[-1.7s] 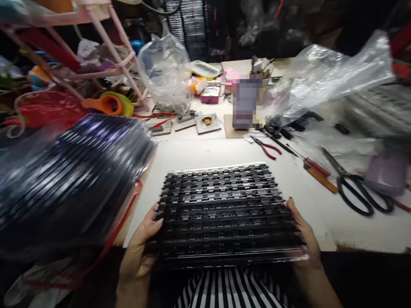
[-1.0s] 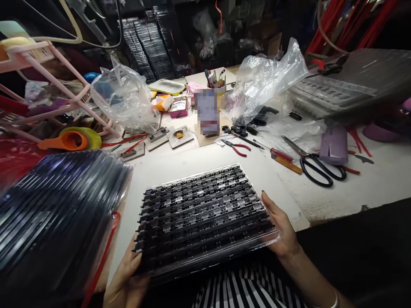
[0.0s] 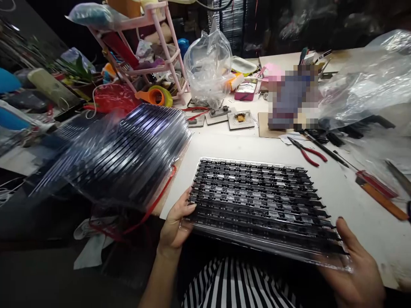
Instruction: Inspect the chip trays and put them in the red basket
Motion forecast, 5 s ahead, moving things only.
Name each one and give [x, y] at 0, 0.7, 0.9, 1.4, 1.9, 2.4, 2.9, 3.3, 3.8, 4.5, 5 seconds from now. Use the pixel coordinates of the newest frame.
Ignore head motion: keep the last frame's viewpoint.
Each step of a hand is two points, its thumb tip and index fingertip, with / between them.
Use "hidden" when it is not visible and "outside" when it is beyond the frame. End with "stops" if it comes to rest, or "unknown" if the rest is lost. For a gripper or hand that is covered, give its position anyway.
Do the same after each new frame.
clear plastic tray of black chips: [256, 202] [258, 213] [259, 214] [257, 200] [252, 195] [256, 197] [257, 198] [250, 201] [250, 205] [258, 195] [258, 194]
left hand: [152, 201]/[154, 180] [154, 198]/[151, 180] [150, 196]/[148, 179] [152, 204]/[151, 182] [152, 206]/[151, 183] [154, 206]/[155, 186] [154, 204]/[155, 188] [131, 191]/[137, 180] [138, 192]/[138, 180] [137, 196]/[144, 183] [138, 197]/[142, 183]
right hand: [287, 221]/[280, 206] [280, 209]/[272, 201] [289, 213]/[280, 201] [289, 221]/[285, 206] [285, 222]/[278, 206] [300, 223]/[284, 207] [288, 223]/[282, 205] [280, 214]/[272, 198] [283, 214]/[271, 198] [284, 214]/[274, 198] [288, 223]/[279, 204]

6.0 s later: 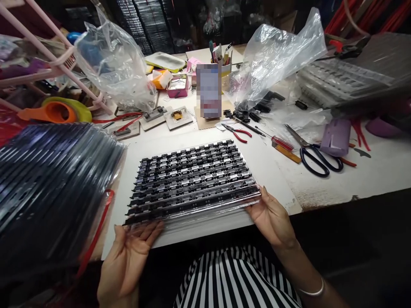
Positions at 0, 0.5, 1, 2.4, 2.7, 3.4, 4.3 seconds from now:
clear plastic tray of black chips: [191, 180] [190, 173] [183, 173] [193, 174] [192, 182] [190, 183] [191, 197]
left hand: [79, 224]/[89, 206] [84, 223]/[91, 209] [76, 221]/[81, 215] [59, 216]/[68, 199] [58, 216]/[63, 194] [63, 211]/[68, 193] [98, 236]/[94, 218]
right hand: [218, 184]/[209, 176] [215, 185]/[209, 177] [217, 185]/[208, 179] [226, 178]/[209, 186] [229, 176]/[210, 184] [223, 184]/[208, 196] [198, 176]/[191, 169]

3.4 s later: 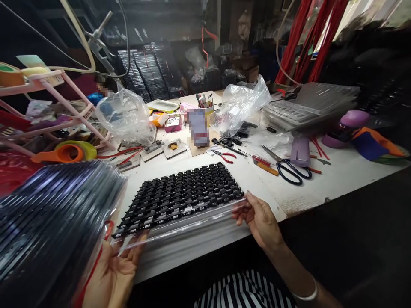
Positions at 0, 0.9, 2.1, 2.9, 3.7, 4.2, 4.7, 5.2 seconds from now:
clear plastic tray of black chips: [182, 197] [184, 210] [186, 201] [187, 207] [186, 203] [185, 203] [186, 203] [180, 199]
left hand: [68, 239]/[73, 221] [102, 258]/[98, 242] [78, 233]/[79, 224] [76, 219]/[85, 210] [68, 222]/[79, 208] [68, 222]/[79, 208] [73, 220]/[85, 208] [66, 241]/[78, 225]
right hand: [205, 193]/[197, 205] [187, 190]/[182, 186] [201, 193]/[197, 186] [195, 183]/[189, 176] [204, 181]/[196, 174] [206, 182]/[196, 175] [201, 184]/[192, 180] [198, 193]/[197, 185]

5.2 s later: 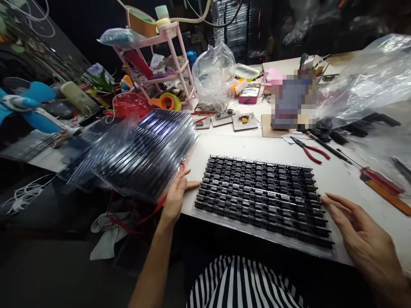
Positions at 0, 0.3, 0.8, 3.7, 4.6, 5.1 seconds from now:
clear plastic tray of black chips: [258, 197] [262, 200] [265, 213] [255, 213] [262, 216] [262, 202]
left hand: [143, 175]/[148, 168] [146, 188]/[148, 182] [153, 191]/[153, 183] unknown
right hand: [285, 203]/[282, 192] [292, 208]/[288, 199] [294, 211]/[284, 201] [291, 211]/[281, 202] [276, 183]/[269, 172] [278, 185]/[269, 174]

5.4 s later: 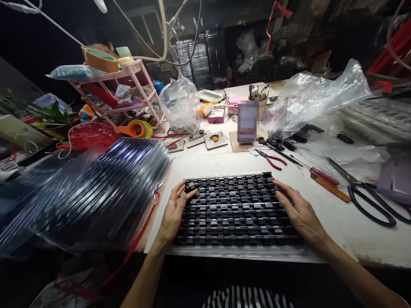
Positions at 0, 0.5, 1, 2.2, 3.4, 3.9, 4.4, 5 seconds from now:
clear plastic tray of black chips: [234, 210] [229, 203] [234, 207] stops
small black chip: hidden [187, 175] [177, 178] [187, 179] [189, 179] [192, 179] hidden hidden
left hand: [142, 192]/[143, 181] [148, 185]/[148, 179] [136, 188]/[137, 183] [138, 189]/[143, 188] [136, 191]/[146, 191] [144, 189]/[151, 187] [149, 187]/[152, 189] [149, 188]/[153, 189]
right hand: [233, 191]/[229, 181] [243, 191]/[242, 180] [247, 194]/[244, 182] [246, 194]/[242, 187] stops

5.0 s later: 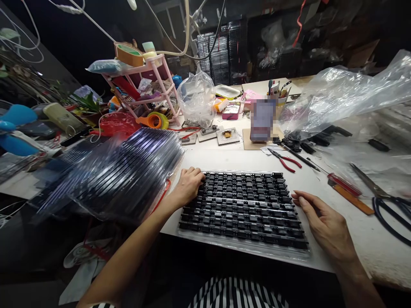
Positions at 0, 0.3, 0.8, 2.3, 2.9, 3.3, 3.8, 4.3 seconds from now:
left hand: [157, 179]/[160, 181] [155, 178]/[161, 181] [144, 190]/[156, 179] [144, 174]/[146, 177] [146, 175]/[149, 178] [142, 178]/[148, 176] [150, 182]/[152, 184] [147, 182]/[149, 184]

